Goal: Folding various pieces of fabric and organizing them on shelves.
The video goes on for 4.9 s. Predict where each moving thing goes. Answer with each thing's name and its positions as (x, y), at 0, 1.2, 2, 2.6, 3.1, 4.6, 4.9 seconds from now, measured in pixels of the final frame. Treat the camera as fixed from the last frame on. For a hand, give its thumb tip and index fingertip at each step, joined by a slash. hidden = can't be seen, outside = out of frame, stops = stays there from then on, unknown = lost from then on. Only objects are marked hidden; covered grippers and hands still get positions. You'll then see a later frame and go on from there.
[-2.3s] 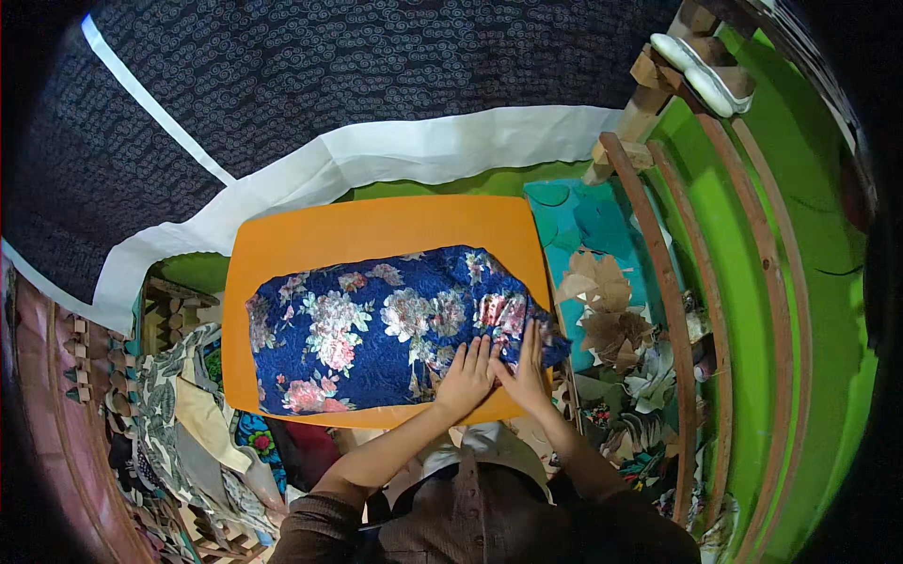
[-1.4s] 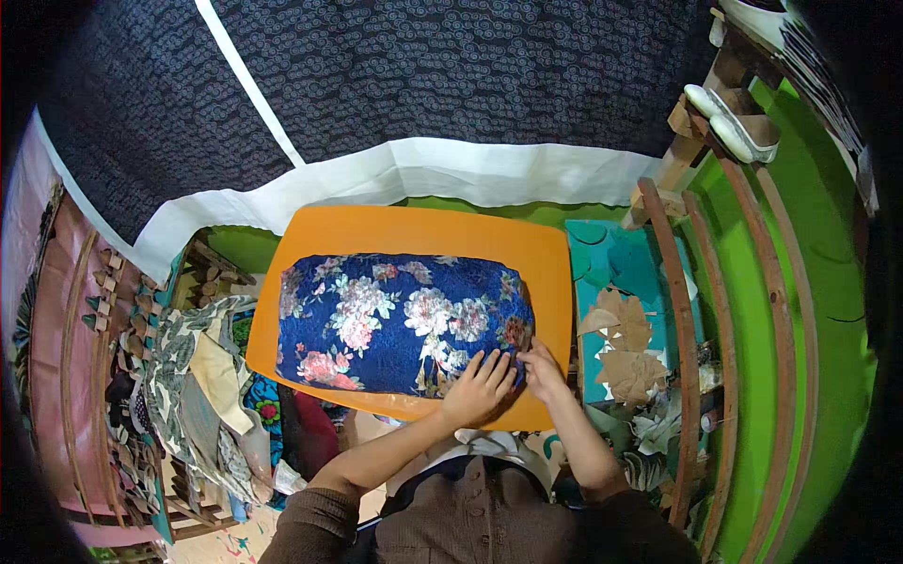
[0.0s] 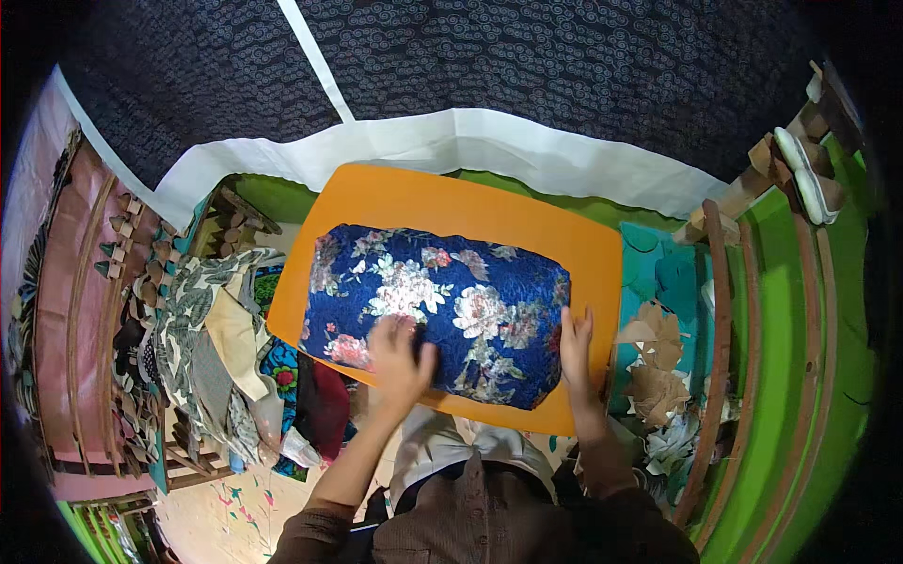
blue floral fabric: (436, 313) (425, 272) (428, 272) (447, 272) (433, 277) (461, 342) (500, 415)
left hand: (432, 348)/(412, 327) (389, 337)/(373, 320) (379, 326)/(401, 332) (429, 343)/(448, 346) (447, 385)/(461, 387) (393, 255)/(402, 275) (463, 307)/(467, 324)
right hand: (566, 311)/(588, 306) (459, 369)/(488, 344) (465, 334)/(461, 331) (541, 357)/(578, 372) (503, 355)/(494, 337) (521, 411)/(509, 400) (535, 490)/(533, 475)

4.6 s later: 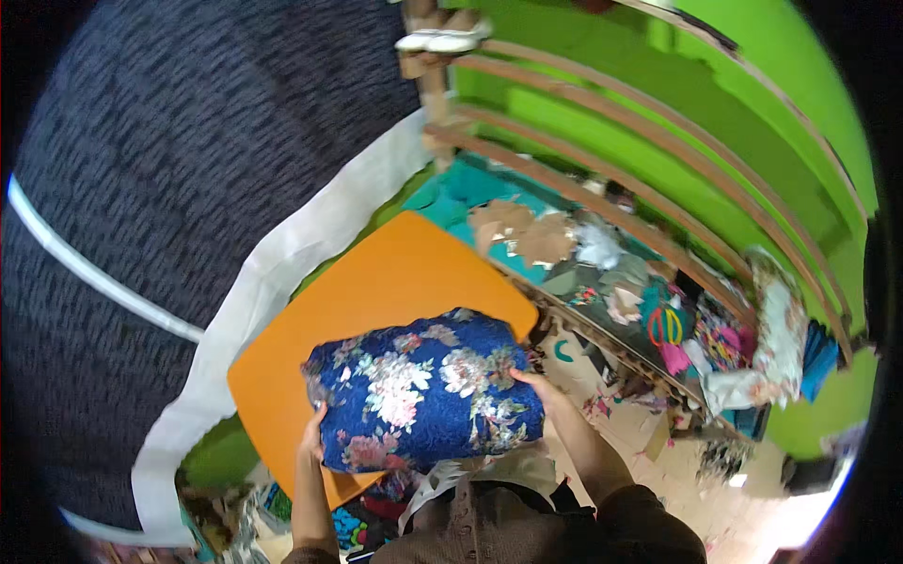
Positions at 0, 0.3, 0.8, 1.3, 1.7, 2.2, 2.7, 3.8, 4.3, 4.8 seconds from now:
blue floral fabric: (426, 391) (531, 390) (721, 310) (731, 239) (707, 237) (699, 237) (718, 223) (736, 281) stops
left hand: (325, 403)/(347, 407) (398, 372)/(415, 378) (575, 258)/(580, 273) (599, 179)/(606, 192) (597, 184)/(602, 199) (575, 186)/(565, 174) (632, 209)/(623, 189) (567, 388)/(549, 370) (499, 513)/(476, 518) outside
right hand: (512, 370)/(499, 375) (594, 384)/(579, 382) (729, 344)/(719, 339) (743, 275)/(732, 269) (725, 274)/(718, 274) (722, 274)/(714, 280) (713, 256)/(717, 252) (591, 383)/(585, 360) (508, 506)/(493, 495) outside/(456, 556)

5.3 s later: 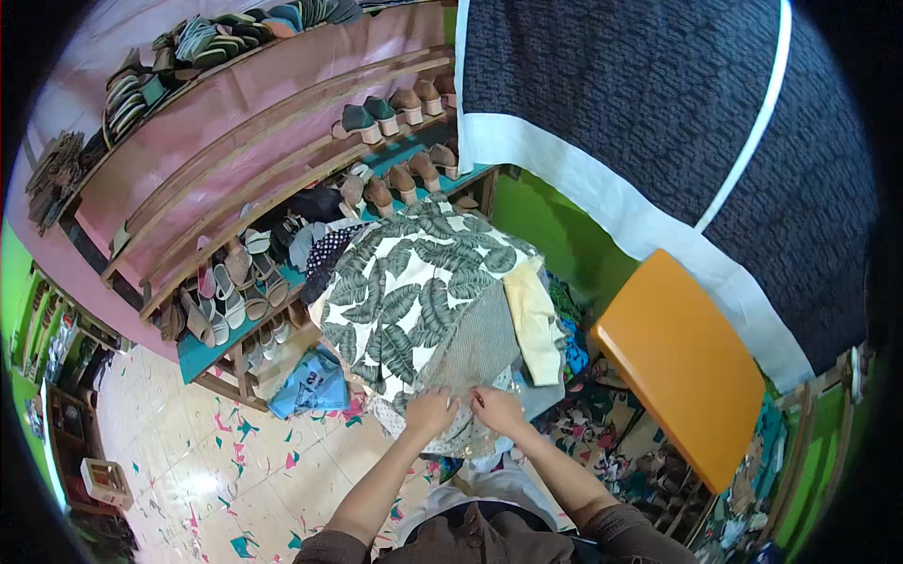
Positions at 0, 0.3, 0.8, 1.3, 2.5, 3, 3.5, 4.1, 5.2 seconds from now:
cream fabric with green leaf print: (409, 289) (409, 289) (409, 289) (464, 312) (523, 458) (622, 553) outside (645, 548) (633, 511)
left hand: (456, 403)/(447, 392) (451, 365)/(444, 344) (445, 328)/(437, 317) (528, 379)/(522, 367) (446, 442)/(436, 432) (580, 461)/(566, 422) (587, 516)/(581, 506) (578, 491)/(574, 453) (578, 362)/(587, 369)
right hand: (471, 402)/(473, 396) (486, 381)/(483, 377) (498, 347)/(488, 347) (522, 285)/(511, 284) (608, 438)/(585, 424) (692, 537)/(685, 523) (677, 553)/(671, 545) outside/(698, 562) (720, 527)/(708, 530)

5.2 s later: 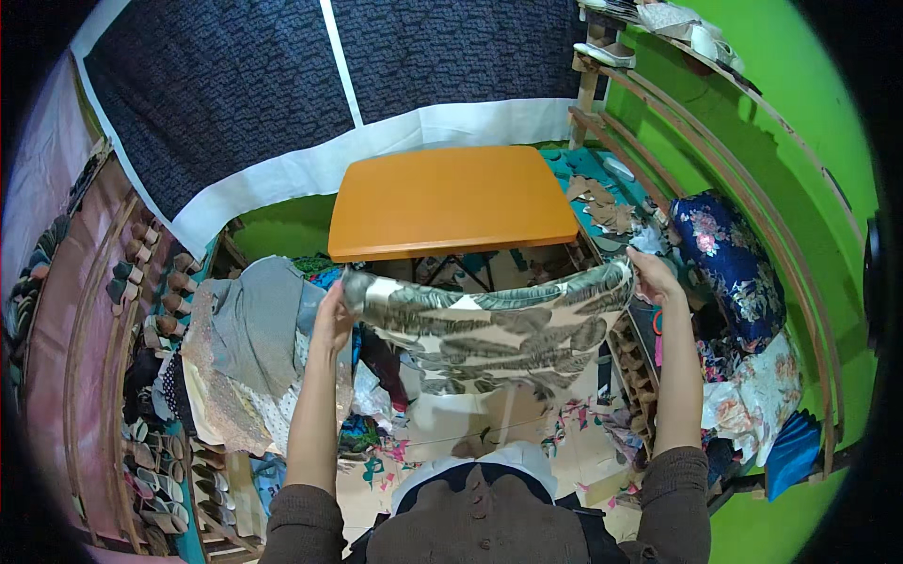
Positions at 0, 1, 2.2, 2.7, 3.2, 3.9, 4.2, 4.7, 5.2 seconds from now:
cream fabric with green leaf print: (487, 324) (450, 195) (455, 239) (456, 243) (444, 236) (441, 219) (451, 210) (448, 226) (448, 229)
left hand: (341, 286)/(358, 283) (336, 175)/(338, 178) (448, 238)/(437, 221) (445, 276)/(431, 258) (527, 323)/(535, 293) (543, 285)/(518, 256) (553, 277)/(550, 242) (552, 291)/(546, 255) (442, 315)/(440, 286)
right hand: (625, 246)/(620, 260) (544, 143)/(549, 126) (467, 226)/(466, 209) (527, 248)/(529, 234) (538, 289)/(544, 277) (523, 269)/(516, 274) (544, 247)/(536, 246) (556, 272)/(556, 276) (569, 276)/(569, 281)

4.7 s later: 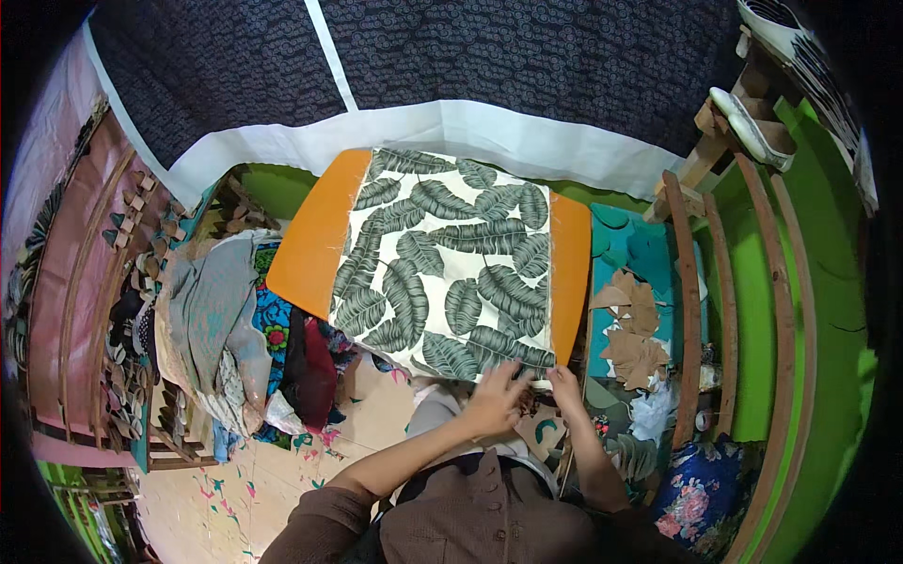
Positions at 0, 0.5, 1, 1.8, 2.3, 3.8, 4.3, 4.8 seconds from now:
cream fabric with green leaf print: (446, 265) (446, 268) (458, 268) (485, 275) (479, 271) (458, 309) (457, 273) (450, 282)
left hand: (512, 407)/(527, 368) (394, 362)/(403, 334) (361, 300)/(340, 285) (379, 301)/(385, 303) (383, 272)/(379, 273) (315, 231)/(288, 181) (360, 179)/(339, 149) (372, 189)/(364, 173)
right hand: (545, 371)/(545, 371) (551, 388)/(550, 390) (562, 327)/(581, 325) (588, 338)/(589, 335) (582, 339)/(589, 335) (658, 269)/(650, 277) (595, 214)/(598, 230) (569, 212)/(574, 219)

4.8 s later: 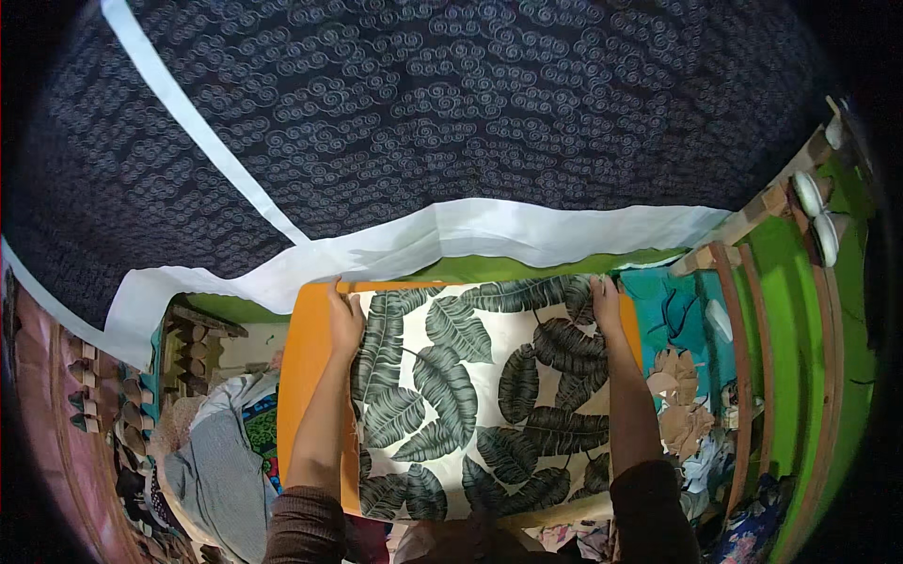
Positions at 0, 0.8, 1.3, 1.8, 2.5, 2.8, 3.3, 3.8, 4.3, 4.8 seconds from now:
cream fabric with green leaf print: (483, 398) (485, 405) (487, 388) (483, 373) (483, 372) (483, 372) (492, 372) (493, 380) stops
left hand: (357, 298)/(341, 277) (395, 336)/(384, 309) (381, 430)/(352, 411) (369, 453)/(359, 450) (493, 454)/(493, 446) (490, 447)/(491, 438) (498, 452)/(500, 440) (498, 456)/(500, 443) (503, 471)/(510, 457) (501, 478)/(510, 466)
right hand: (596, 277)/(598, 280) (558, 318)/(565, 294) (608, 384)/(615, 368) (604, 427)/(608, 419) (552, 491)/(551, 468) (543, 479)/(524, 471) (554, 413)/(552, 401) (540, 385)/(524, 369) (540, 391)/(547, 365) (603, 428)/(622, 401)

